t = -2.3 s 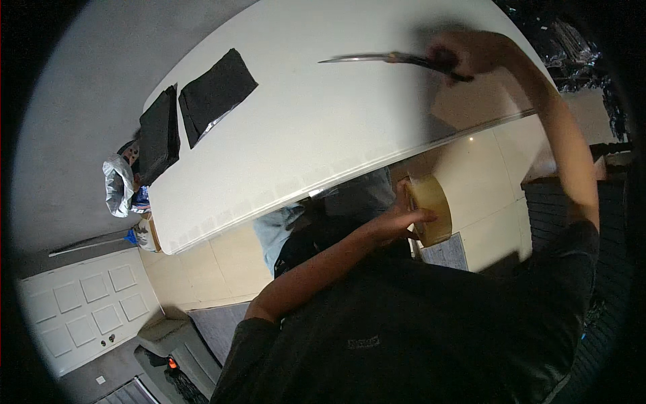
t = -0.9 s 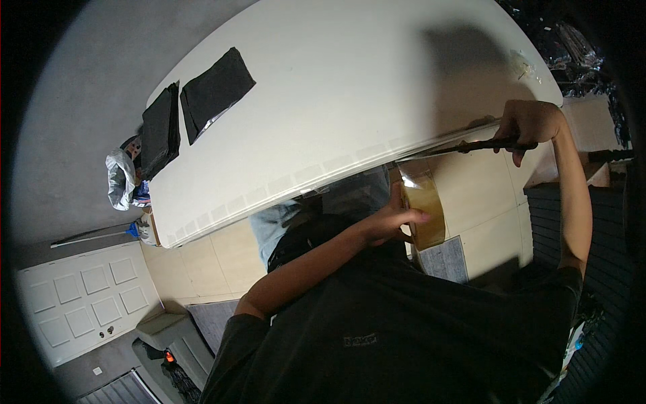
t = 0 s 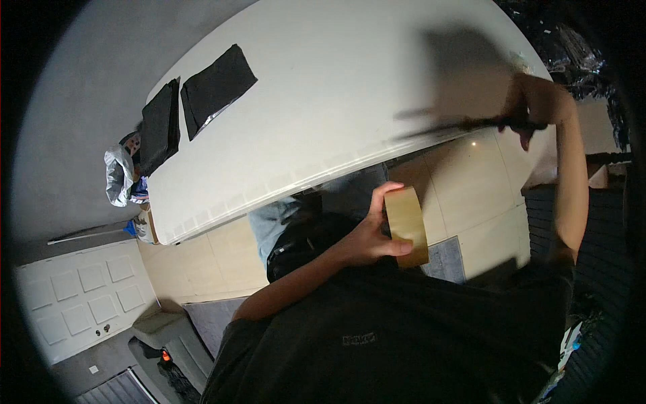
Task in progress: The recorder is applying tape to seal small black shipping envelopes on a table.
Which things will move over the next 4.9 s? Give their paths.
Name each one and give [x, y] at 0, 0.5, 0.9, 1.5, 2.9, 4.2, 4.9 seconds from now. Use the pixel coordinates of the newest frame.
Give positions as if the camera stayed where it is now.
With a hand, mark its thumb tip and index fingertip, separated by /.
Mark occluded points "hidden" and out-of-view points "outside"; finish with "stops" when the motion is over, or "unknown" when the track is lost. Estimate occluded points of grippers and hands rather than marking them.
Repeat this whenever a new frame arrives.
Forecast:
black-handled scissors: [476, 123] [346, 41] [329, 36] stops
roll of clear yellowish packing tape: [406, 226] [336, 238] [229, 241] [179, 204] [180, 212] [198, 162] [194, 154]
left hand: [407, 251]/[397, 185] [359, 281]/[320, 209] [284, 266]/[193, 237] [184, 262]/[134, 243] [177, 247]/[166, 240] [174, 156]/[167, 146] [229, 168]/[167, 129]
right hand: [506, 137]/[499, 122] [385, 47]/[369, 34] [273, 103]/[270, 105] [205, 255]/[192, 221] [207, 250]/[193, 219] [183, 138]/[182, 132] [170, 130]/[173, 121]

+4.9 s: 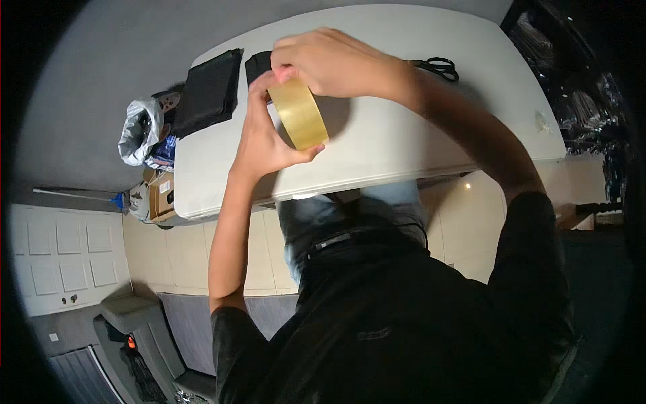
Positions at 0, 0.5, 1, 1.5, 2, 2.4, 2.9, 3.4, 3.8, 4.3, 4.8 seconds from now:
roll of clear yellowish packing tape: [298, 114] [497, 190] [502, 258] [492, 264] [491, 240] [483, 228] [498, 235] [492, 236] [484, 231] stops
left hand: [319, 142]/[283, 77] [490, 241]/[486, 150] [494, 287]/[508, 226] [495, 280]/[495, 228] [496, 241]/[483, 209] [491, 223]/[477, 201] [510, 229]/[493, 210] [502, 237]/[481, 203] [490, 233]/[473, 200] stops
right hand: [285, 80]/[288, 74] [498, 120]/[505, 123] [524, 200]/[524, 199] [510, 207]/[512, 206] [493, 172]/[496, 171] [482, 152]/[482, 153] [490, 162]/[489, 159] [482, 158]/[484, 157] [473, 152]/[472, 151] [471, 151]/[471, 151] [477, 152]/[481, 144]

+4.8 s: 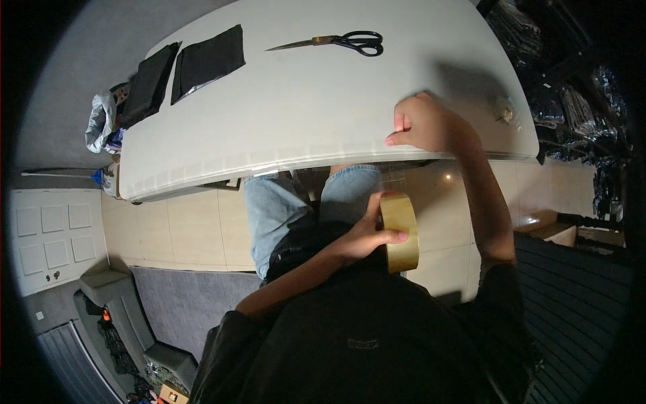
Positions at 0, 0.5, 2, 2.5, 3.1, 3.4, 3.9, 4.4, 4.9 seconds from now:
black-handled scissors: [329, 40] [326, 40] [482, 179] [456, 166] [449, 164] [451, 170] [396, 49] stops
roll of clear yellowish packing tape: [400, 233] [395, 233] [397, 232] [395, 234] [396, 234] [395, 246] [403, 241] [414, 233] [419, 236]
left hand: [404, 238]/[396, 195] [401, 249]/[393, 195] [401, 252]/[390, 180] [400, 252]/[387, 183] [400, 254]/[387, 183] [398, 268]/[390, 195] [406, 272]/[401, 189] [417, 262]/[412, 183] [421, 242]/[415, 204]
right hand: [397, 139]/[405, 129] [360, 58]/[355, 53] [516, 228]/[500, 193] [494, 197]/[483, 180] [482, 194]/[479, 180] [491, 193]/[484, 179] [424, 72]/[420, 56] [419, 176]/[421, 173] [437, 153]/[442, 153]

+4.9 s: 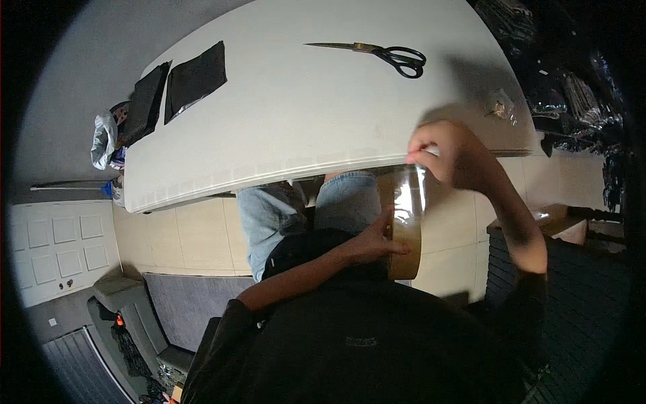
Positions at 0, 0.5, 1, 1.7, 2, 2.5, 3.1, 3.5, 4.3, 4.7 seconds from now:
black-handled scissors: [372, 48] [372, 48] [372, 48] [373, 49] [374, 50] [443, 95] [477, 169] [457, 165] [471, 147] [380, 49]
roll of clear yellowish packing tape: [405, 243] [404, 236] [407, 235] [405, 232] [406, 232] [404, 225] [406, 226] [408, 227] [402, 247] [394, 238]
left hand: [409, 249]/[405, 208] [413, 238]/[401, 203] [415, 235]/[400, 204] [411, 237]/[397, 197] [412, 241]/[400, 196] [415, 237]/[402, 179] [413, 236]/[401, 179] [412, 237]/[403, 183] [407, 264]/[406, 203] [398, 252]/[392, 190]
right hand: [417, 158]/[423, 157] [399, 149]/[405, 144] [411, 149]/[427, 128] [407, 60]/[402, 52] [414, 67]/[405, 58] [479, 132]/[468, 116] [517, 199]/[503, 175] [504, 192]/[484, 166] [502, 159]/[496, 150] [408, 63]/[404, 50]

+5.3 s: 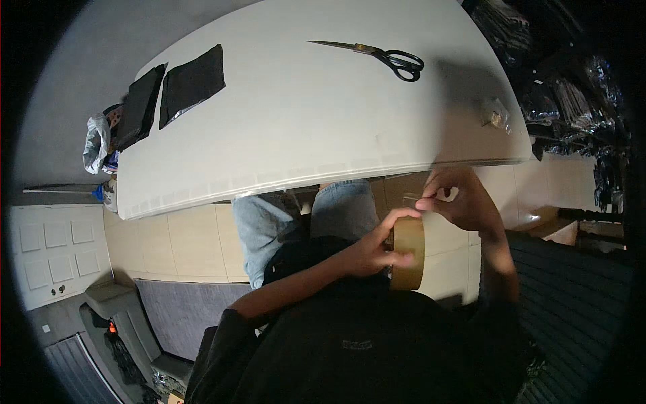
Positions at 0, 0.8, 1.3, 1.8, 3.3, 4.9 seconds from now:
black-handled scissors: [372, 50] [372, 50] [372, 50] [372, 50] [374, 52] [485, 175]
roll of clear yellowish packing tape: [408, 252] [426, 240] [430, 239] [429, 237] [428, 229] [429, 226]
left hand: [411, 262]/[415, 209] [434, 232]/[422, 214] [439, 235]/[422, 209] [439, 229]/[422, 202] [436, 233]/[426, 195] [431, 229]/[431, 193]
right hand: [418, 209]/[428, 204] [451, 177]/[456, 171] [431, 164]/[438, 158] [427, 162]/[441, 158] [406, 68]/[406, 58] [518, 196]/[506, 185]

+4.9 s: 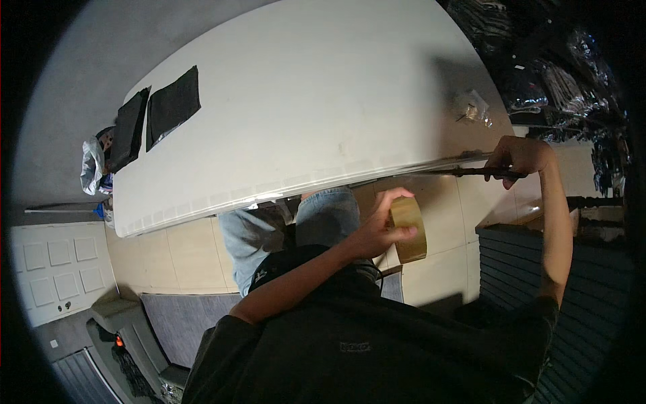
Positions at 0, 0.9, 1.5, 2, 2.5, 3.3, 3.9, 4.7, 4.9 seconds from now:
black-handled scissors: [462, 172] [458, 170] [359, 72] [351, 74] stops
roll of clear yellowish packing tape: [408, 229] [407, 236] [391, 251] [398, 252] [405, 258] [394, 266] [309, 272] [211, 126] [206, 126]
left hand: [410, 232]/[408, 195] [410, 239]/[408, 204] [396, 263]/[395, 216] [404, 265]/[407, 217] [409, 270]/[415, 224] [399, 274]/[409, 229] [321, 279]/[319, 217] [216, 120]/[204, 80] [184, 86]/[185, 74]
right hand: [503, 191]/[490, 179] [496, 188]/[486, 172] [392, 89]/[387, 79] [407, 206]/[418, 200] [413, 203]/[411, 213] [410, 205]/[413, 223] [305, 236]/[307, 224] [198, 85]/[200, 79] [199, 86]/[198, 79]

